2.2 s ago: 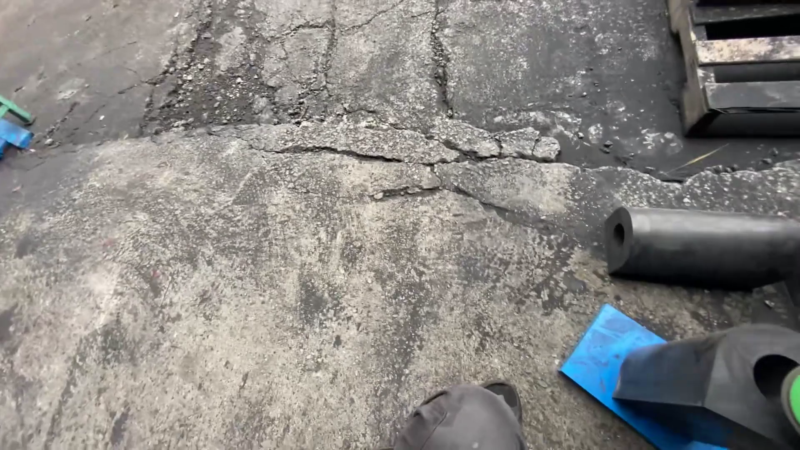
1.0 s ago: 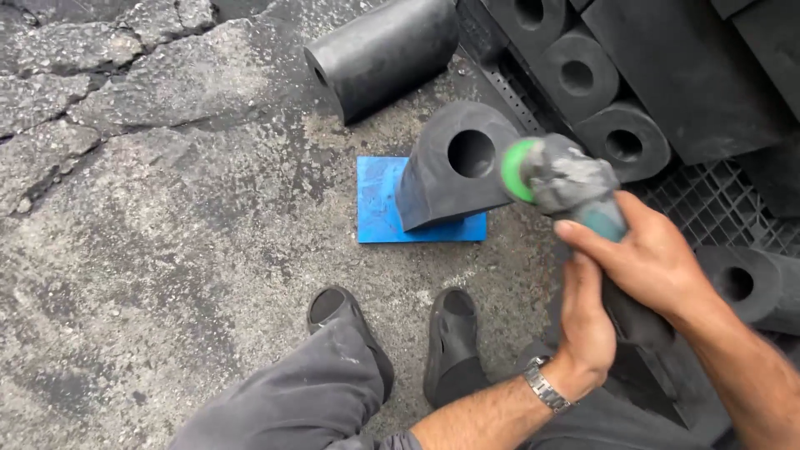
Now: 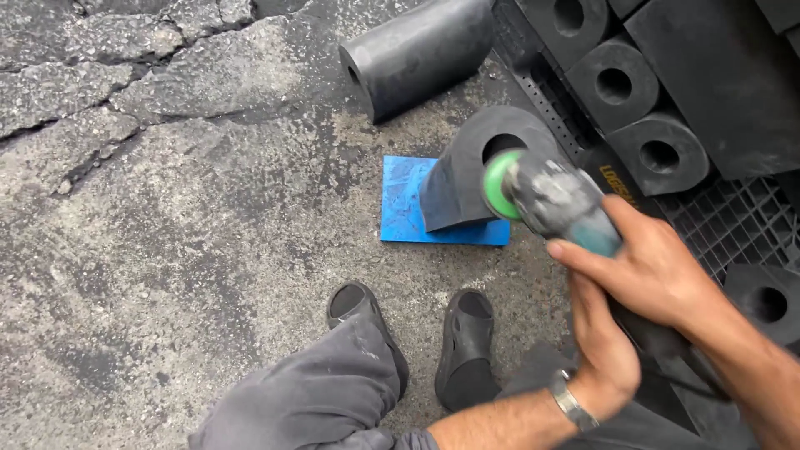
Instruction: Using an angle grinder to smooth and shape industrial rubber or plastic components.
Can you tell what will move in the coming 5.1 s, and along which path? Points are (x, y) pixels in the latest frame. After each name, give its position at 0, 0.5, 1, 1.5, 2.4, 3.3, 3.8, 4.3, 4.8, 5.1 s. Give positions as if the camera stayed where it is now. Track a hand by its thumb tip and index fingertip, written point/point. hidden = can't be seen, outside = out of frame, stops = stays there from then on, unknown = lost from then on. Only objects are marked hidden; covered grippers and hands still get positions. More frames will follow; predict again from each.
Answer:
teal angle grinder with green disc: (588, 234) (585, 218) (567, 211) (559, 202) (586, 161) (561, 184) (566, 184) (600, 188) (611, 198) (651, 277)
left hand: (578, 276)/(580, 239) (577, 265)/(568, 235) (571, 256)/(557, 224) (562, 243)/(556, 207) (563, 196)/(585, 177) (553, 228)/(557, 191) (554, 219)/(573, 189) (583, 227)/(617, 210) (594, 241)/(624, 226) (632, 306)/(646, 277)
right hand: (550, 251)/(584, 227) (546, 237)/(580, 212) (537, 228)/(566, 197) (527, 215)/(564, 186) (546, 172)/(574, 155) (529, 198)/(558, 170) (538, 190)/(572, 175) (573, 198)/(611, 191) (583, 212)/(617, 205) (610, 278)/(638, 265)

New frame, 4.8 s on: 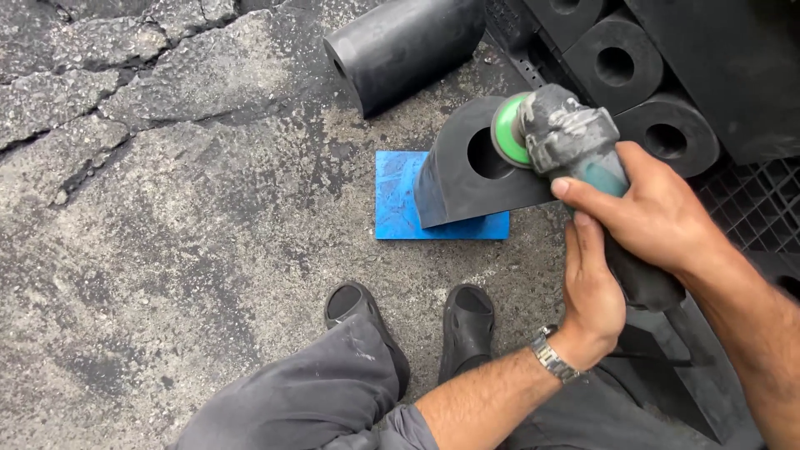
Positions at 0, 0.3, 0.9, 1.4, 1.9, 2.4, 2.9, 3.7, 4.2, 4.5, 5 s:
teal angle grinder with green disc: (598, 180) (641, 258) (607, 211) (595, 177) (578, 166) (698, 194) (675, 291) (641, 282) (624, 237) (642, 263) (638, 258)
black D-shaped rubber block with hole: (472, 167) (472, 167) (472, 167) (472, 167) (472, 167) (472, 167) (472, 167) (489, 173) (488, 182) stops
left hand: (581, 225)/(612, 208) (621, 288)/(635, 258) (591, 240)/(609, 222) (573, 207)/(590, 185) (556, 204)/(575, 179) (664, 238)/(640, 215) (598, 322)/(575, 292) (482, 228)/(479, 166) (482, 238)/(472, 169) (481, 239)/(468, 169) (474, 242)/(450, 166)
right hand: (570, 195)/(605, 187) (601, 261)/(629, 246) (570, 213)/(599, 203) (556, 176)/(587, 162) (537, 173)/(572, 158) (676, 186)/(679, 180) (690, 283)/(671, 276) (608, 286)/(635, 280) (597, 247)/(619, 242) (606, 267)/(631, 258) (606, 262)/(631, 248)

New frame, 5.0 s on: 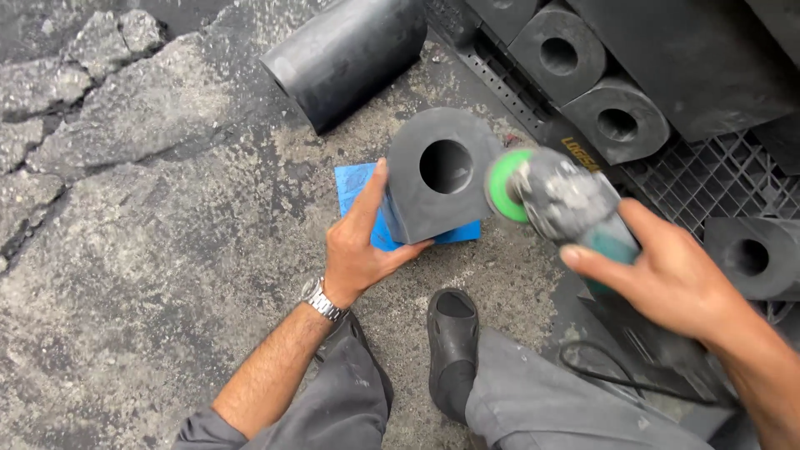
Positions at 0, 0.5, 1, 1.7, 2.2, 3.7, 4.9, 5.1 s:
teal angle grinder with green disc: (599, 244) (599, 173) (606, 224) (585, 190) (578, 178) (622, 257) (549, 279) (515, 290)
black D-shaped rubber block with hole: (440, 176) (443, 180) (441, 177) (443, 177) (446, 180) (432, 181) (325, 220) (386, 214)
left hand: (430, 243)/(388, 169) (424, 242)/(378, 173) (422, 241)/(378, 174) (419, 240)/(379, 176) (419, 244)/(379, 180) (451, 237)/(450, 191) (249, 253)/(247, 229) (323, 251)/(318, 229)
right hand: (564, 253)/(593, 231) (557, 181)/(592, 167) (565, 240)/(592, 215) (550, 206)/(586, 186) (527, 183)/(561, 166) (627, 246)/(613, 239) (535, 281)/(540, 265) (498, 294)/(510, 272)

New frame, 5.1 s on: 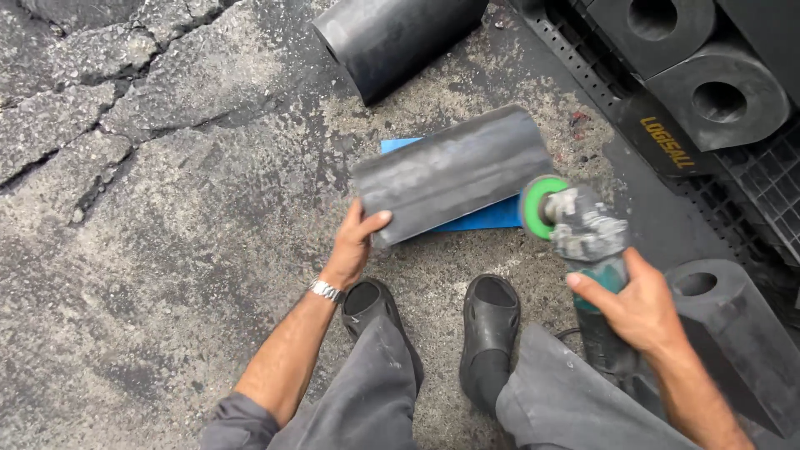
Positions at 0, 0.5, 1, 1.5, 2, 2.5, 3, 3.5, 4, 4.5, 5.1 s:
teal angle grinder with green disc: (595, 273) (501, 297) (485, 301) (497, 299) (499, 300) (512, 291) (505, 292) (591, 262) (561, 264) (660, 239) (631, 231)
black D-shaped rubber block with hole: (451, 174) (494, 153) (491, 155) (488, 159) (486, 158) (484, 159) (482, 157) (481, 153) (479, 156) (475, 153) (470, 154)
left hand: (381, 213)/(378, 187) (402, 188)/(405, 194) (405, 195)/(402, 198) (402, 197)/(399, 200) (399, 198)/(398, 200) (399, 198)/(395, 201) (395, 197)/(393, 198) (393, 193)/(391, 196) stops
right hand: (573, 275)/(591, 251) (490, 324)/(506, 268) (477, 327)/(488, 269) (488, 324)/(501, 269) (488, 325)/(503, 268) (497, 316)/(514, 262) (491, 314)/(508, 259) (562, 274)/(584, 249) (540, 280)/(562, 241) (629, 236)/(654, 221) (602, 235)/(626, 220)

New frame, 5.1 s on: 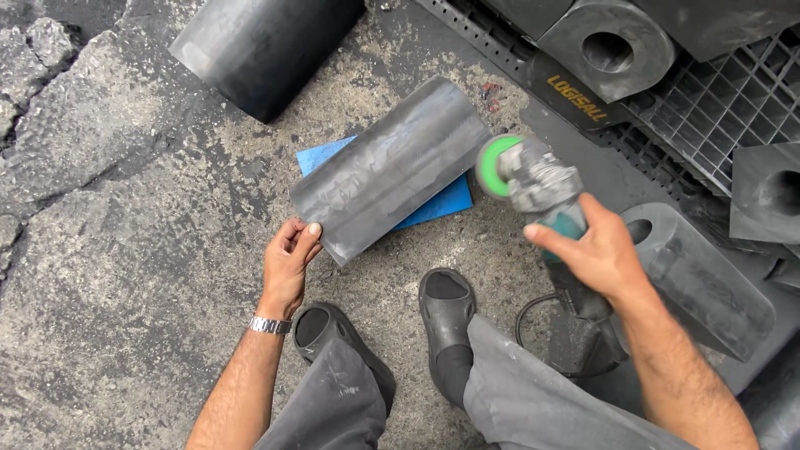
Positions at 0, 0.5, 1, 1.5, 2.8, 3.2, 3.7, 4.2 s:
teal angle grinder with green disc: (558, 222) (594, 235) (602, 233) (618, 242) (630, 266) (687, 254) (643, 269) (632, 256)
black D-shaped rubber block with hole: (390, 170) (384, 156) (370, 128) (356, 127) (437, 100) stops
left hand: (313, 227)/(315, 229) (315, 209)/(270, 183) (501, 115)/(499, 102) (467, 146)/(459, 112) (491, 180)/(459, 138) (642, 302)/(602, 266) (648, 355)/(659, 288) (630, 334)/(652, 284)
right hand: (530, 233)/(553, 210) (582, 236)/(589, 216) (600, 232)/(595, 222) (618, 239)/(612, 228) (623, 260)/(627, 230) (673, 257)/(689, 210) (626, 284)/(625, 239) (606, 271)/(609, 228)

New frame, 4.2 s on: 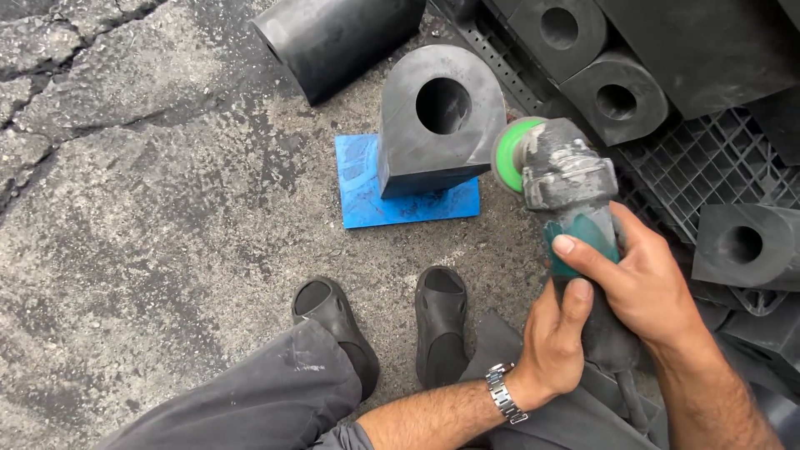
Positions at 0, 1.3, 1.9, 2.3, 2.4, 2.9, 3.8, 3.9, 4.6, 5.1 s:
teal angle grinder with green disc: (580, 235) (575, 228) (525, 236) (512, 229) (499, 225) (505, 213) (504, 229) (537, 208) (557, 226) (529, 224)
left hand: (580, 286)/(594, 268) (568, 280)/(589, 267) (536, 288)/(564, 259) (521, 286)/(550, 252) (510, 282)/(542, 249) (509, 269)/(540, 237) (513, 276)/(542, 245) (532, 261)/(559, 243) (556, 281)/(582, 258) (540, 276)/(564, 246)
right hand: (562, 243)/(563, 219) (553, 238)/(557, 216) (517, 248)/(522, 218) (500, 243)/(505, 204) (488, 244)/(494, 205) (493, 230)/(497, 197) (491, 237)/(496, 206) (515, 225)/(519, 200) (537, 237)/(544, 210) (514, 232)/(519, 201)

